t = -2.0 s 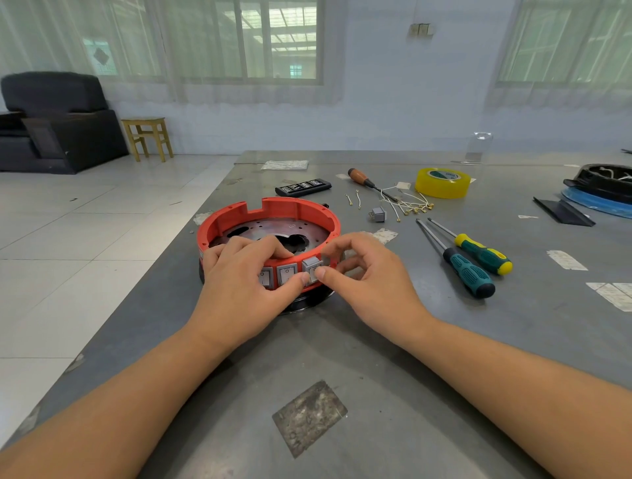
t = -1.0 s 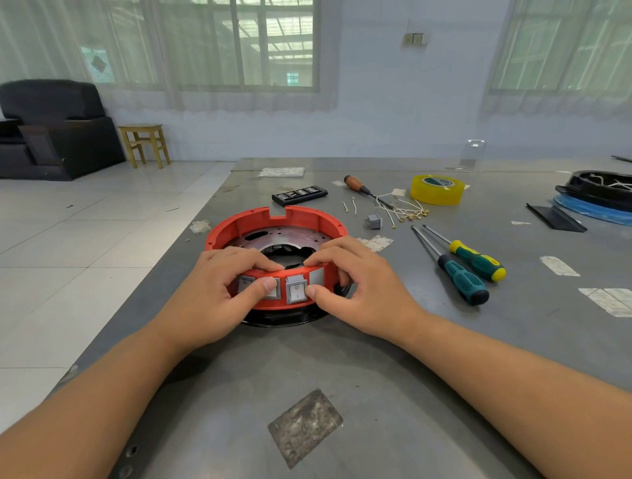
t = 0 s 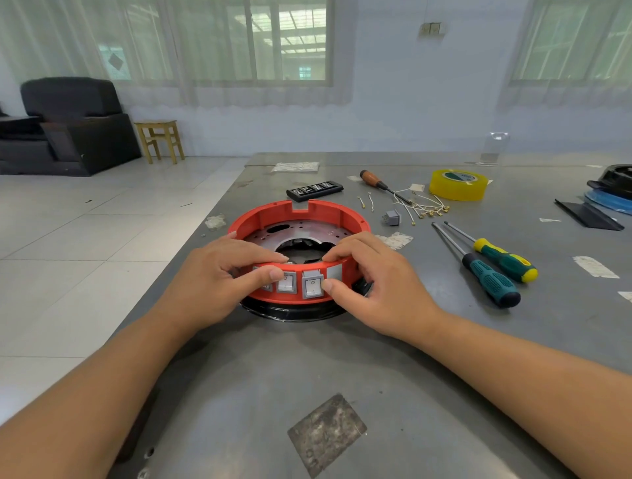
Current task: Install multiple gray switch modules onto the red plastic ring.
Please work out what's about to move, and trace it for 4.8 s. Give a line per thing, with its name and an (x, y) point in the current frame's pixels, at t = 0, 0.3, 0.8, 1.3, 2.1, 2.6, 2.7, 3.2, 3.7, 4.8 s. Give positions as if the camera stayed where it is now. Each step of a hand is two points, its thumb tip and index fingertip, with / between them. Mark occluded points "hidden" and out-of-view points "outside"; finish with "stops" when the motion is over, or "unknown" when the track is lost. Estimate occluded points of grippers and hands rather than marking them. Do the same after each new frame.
red plastic ring with black base: (300, 254) (301, 254) (304, 256) (304, 256) (299, 251) (293, 242) (293, 242) (292, 244) (293, 252) (294, 256)
gray switch module: (313, 285) (314, 286) (313, 289) (313, 286) (316, 278) (310, 264) (309, 264) (308, 265) (309, 277) (310, 278)
gray switch module: (392, 217) (392, 217) (392, 217) (392, 217) hidden hidden hidden (375, 232) (353, 275) (340, 278)
left hand: (279, 269)/(290, 256) (298, 276)/(298, 249) (299, 289)/(307, 270) (301, 288)/(310, 268) (315, 277)/(316, 262) (305, 262)/(309, 251) (305, 262)/(309, 250) (307, 269)/(308, 250) (322, 285)/(317, 254) (338, 284)/(327, 274)
right hand: (329, 278)/(329, 260) (330, 279)/(330, 260) (331, 284)/(331, 262) (328, 284)/(331, 263) (351, 261)/(352, 238) (388, 221)/(389, 208) (386, 220)/(388, 207) (367, 237)/(371, 210) (350, 293)/(352, 248) (343, 300)/(349, 273)

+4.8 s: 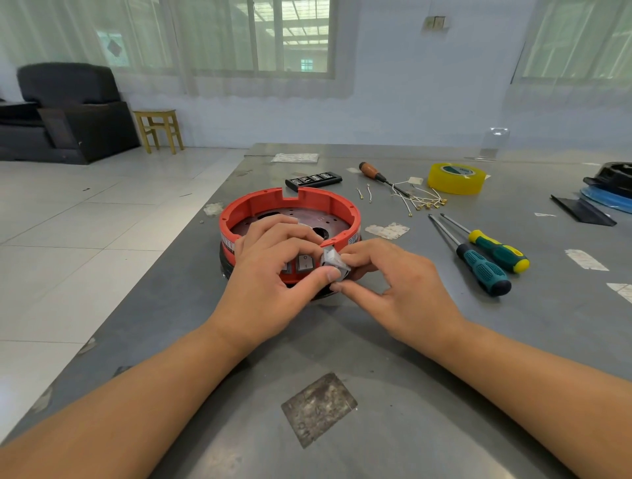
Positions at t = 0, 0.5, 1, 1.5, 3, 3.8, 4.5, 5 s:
red plastic ring with black base: (290, 239) (291, 239) (290, 239) (290, 239) (296, 243) (303, 246) stops
gray switch module: (305, 262) (305, 263) (305, 261) (305, 260) (294, 270) (291, 273) stops
gray switch module: (335, 263) (329, 258) (337, 258) (331, 263) (322, 271) (319, 278) stops
left hand: (333, 267)/(322, 258) (330, 270)/(310, 260) (323, 281)/(319, 237) (307, 263)/(310, 243) (310, 272)/(302, 258) (307, 277)/(300, 263) (306, 273)/(301, 264) (271, 257)/(278, 252)
right hand: (337, 283)/(344, 257) (335, 258)/(337, 251) (340, 269)/(341, 245) (336, 272)/(330, 250) (324, 280)/(329, 242) (333, 274)/(332, 255) (333, 270)/(335, 254) (321, 268)/(330, 259)

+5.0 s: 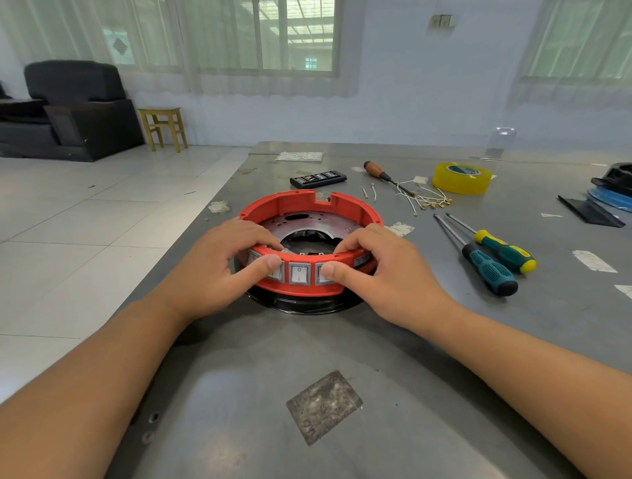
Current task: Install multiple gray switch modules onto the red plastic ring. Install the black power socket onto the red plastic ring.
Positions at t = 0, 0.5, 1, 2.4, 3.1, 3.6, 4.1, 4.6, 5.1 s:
red plastic ring with black base: (310, 247) (315, 246) (315, 248) (268, 230) (268, 234) (267, 236) (282, 236) stops
gray switch module: (300, 274) hidden hidden (225, 199) (223, 202) (226, 206) (251, 202) stops
gray switch module: (324, 274) hidden hidden (217, 204) (214, 207) (215, 213) (238, 208) stops
black power socket: hidden hidden hidden (334, 202) (354, 216) (359, 253) (366, 238) (345, 253) (340, 246)
left hand: (277, 255)/(283, 250) (309, 260)/(311, 257) (265, 231)/(282, 234) (290, 239)/(297, 240) (293, 241)/(298, 245) (305, 250)/(312, 235) (313, 254)/(314, 245) (338, 262)/(332, 252) (328, 264)/(321, 263)
right hand: (326, 266)/(336, 258) (329, 268)/(336, 249) (355, 275)/(362, 248) (328, 208)/(325, 192) (347, 221)/(340, 211) (358, 257)/(350, 242) (378, 230)/(367, 227) (356, 254)/(348, 242) (344, 261)/(346, 233)

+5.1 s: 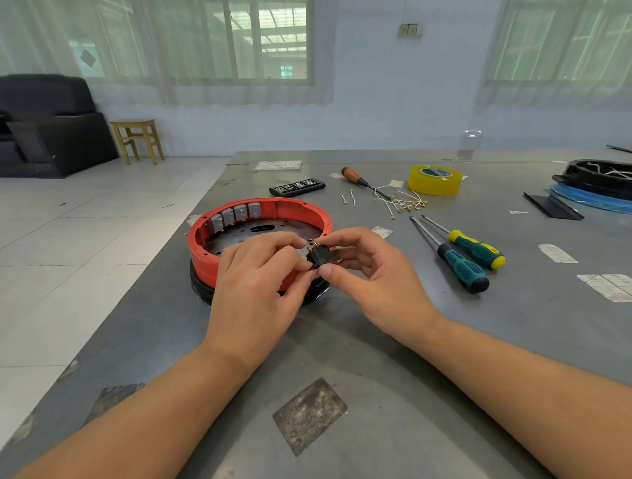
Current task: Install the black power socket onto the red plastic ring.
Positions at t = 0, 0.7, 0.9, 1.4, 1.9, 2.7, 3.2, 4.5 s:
red plastic ring with black base: (261, 247) (277, 253) (283, 251) stops
gray switch module: (228, 216) (259, 214) (266, 212) stops
gray switch module: (215, 223) (245, 219) (253, 215) stops
black power socket: (319, 255) (316, 242) (301, 253) (295, 253) (293, 256) (300, 261) (300, 262) (301, 267)
left hand: (308, 273)/(301, 272) (281, 270)/(282, 267) (279, 269)/(281, 258) (279, 272)/(279, 259) (286, 275)/(282, 244) (296, 304)/(296, 250) (298, 300)/(293, 256) (298, 295)/(292, 266)
right hand: (324, 269)/(323, 242) (323, 241)/(320, 231) (310, 252)/(309, 240) (305, 249)/(300, 238) (303, 254)/(299, 241) (309, 292)/(309, 248) (311, 288)/(310, 249) (310, 287)/(306, 253)

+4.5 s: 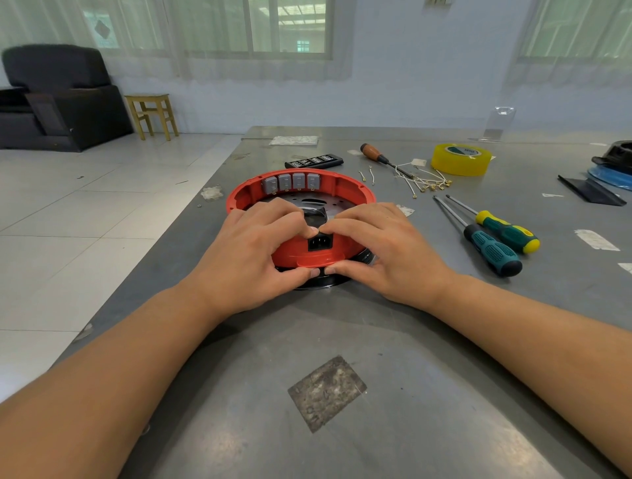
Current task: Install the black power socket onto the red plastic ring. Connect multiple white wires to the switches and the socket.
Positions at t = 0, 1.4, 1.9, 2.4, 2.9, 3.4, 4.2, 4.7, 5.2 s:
red plastic ring with black base: (301, 224) (286, 202) (287, 201) (285, 202) (296, 223) (293, 224) (319, 171) (308, 162) (323, 161)
gray switch module: (284, 182) (266, 162) (266, 161) (265, 163) (286, 176) (287, 177) (324, 93) (322, 85) (359, 89)
gray switch module: (271, 185) (253, 166) (254, 165) (253, 167) (271, 177) (273, 179) (305, 93) (301, 83) (338, 86)
black power socket: (320, 241) (312, 220) (313, 221) (311, 222) (294, 244) (295, 243) (324, 243) (308, 245) (318, 252)
short white wire: (362, 176) (362, 176) (359, 171) (369, 194) (382, 224) (373, 206) (391, 185) (406, 169) (354, 183)
left hand: (316, 270)/(310, 239) (305, 249)/(306, 215) (306, 248)/(307, 215) (303, 250)/(304, 217) (262, 208)/(255, 191) (260, 211)/(234, 223) (327, 238)/(239, 160) (310, 243)/(249, 188) (324, 250)/(245, 181)
right hand: (328, 263)/(325, 227) (367, 199)/(367, 196) (352, 183)/(359, 185) (373, 195)/(367, 200) (405, 227)/(392, 216) (378, 219)/(367, 212) (400, 194)/(401, 183) (406, 177)/(406, 166) (346, 200)/(341, 197)

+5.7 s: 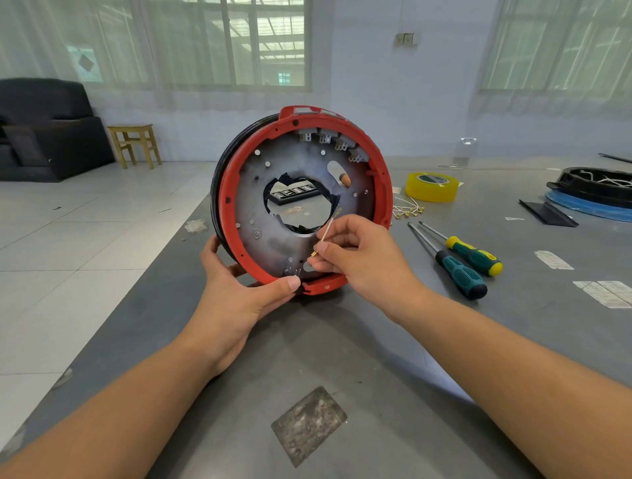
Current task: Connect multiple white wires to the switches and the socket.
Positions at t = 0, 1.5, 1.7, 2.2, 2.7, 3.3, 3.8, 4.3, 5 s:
red plastic ring with black base: (301, 201) (314, 202) (315, 202) (313, 203) (302, 200) (261, 190) (261, 185) (264, 186) (259, 191)
gray switch module: (326, 136) (340, 137) (341, 137) (339, 139) (322, 133) (272, 128) stops
gray switch module: (307, 134) (321, 135) (322, 135) (320, 137) (303, 132) (256, 128) (256, 128) (259, 127) (254, 129)
black power socket: (297, 286) (304, 286) (304, 285) (301, 286) (297, 281) (276, 257) (276, 251) (277, 253) (273, 259)
short white wire: (325, 233) (308, 241) (308, 242) (302, 247) (297, 246) (269, 228) (270, 223) (272, 225) (267, 230)
short white wire: (350, 201) (350, 201) (350, 201) (350, 201) (350, 201) (350, 201) hidden hidden (337, 268)
left hand: (301, 290)/(234, 222) (301, 293)/(247, 225) (301, 293)/(248, 225) (303, 294)/(246, 227) (293, 284)/(241, 229) (270, 254)/(213, 222) (272, 250)/(213, 216) (274, 251)/(217, 219) (267, 258)/(214, 228)
right hand: (321, 247)/(321, 240) (315, 258)/(310, 250) (314, 258)/(309, 251) (308, 262)/(305, 255) (313, 248)/(306, 233) (348, 253)/(352, 245) (340, 216)/(349, 213) (346, 223)/(349, 228) (361, 283)/(356, 282)

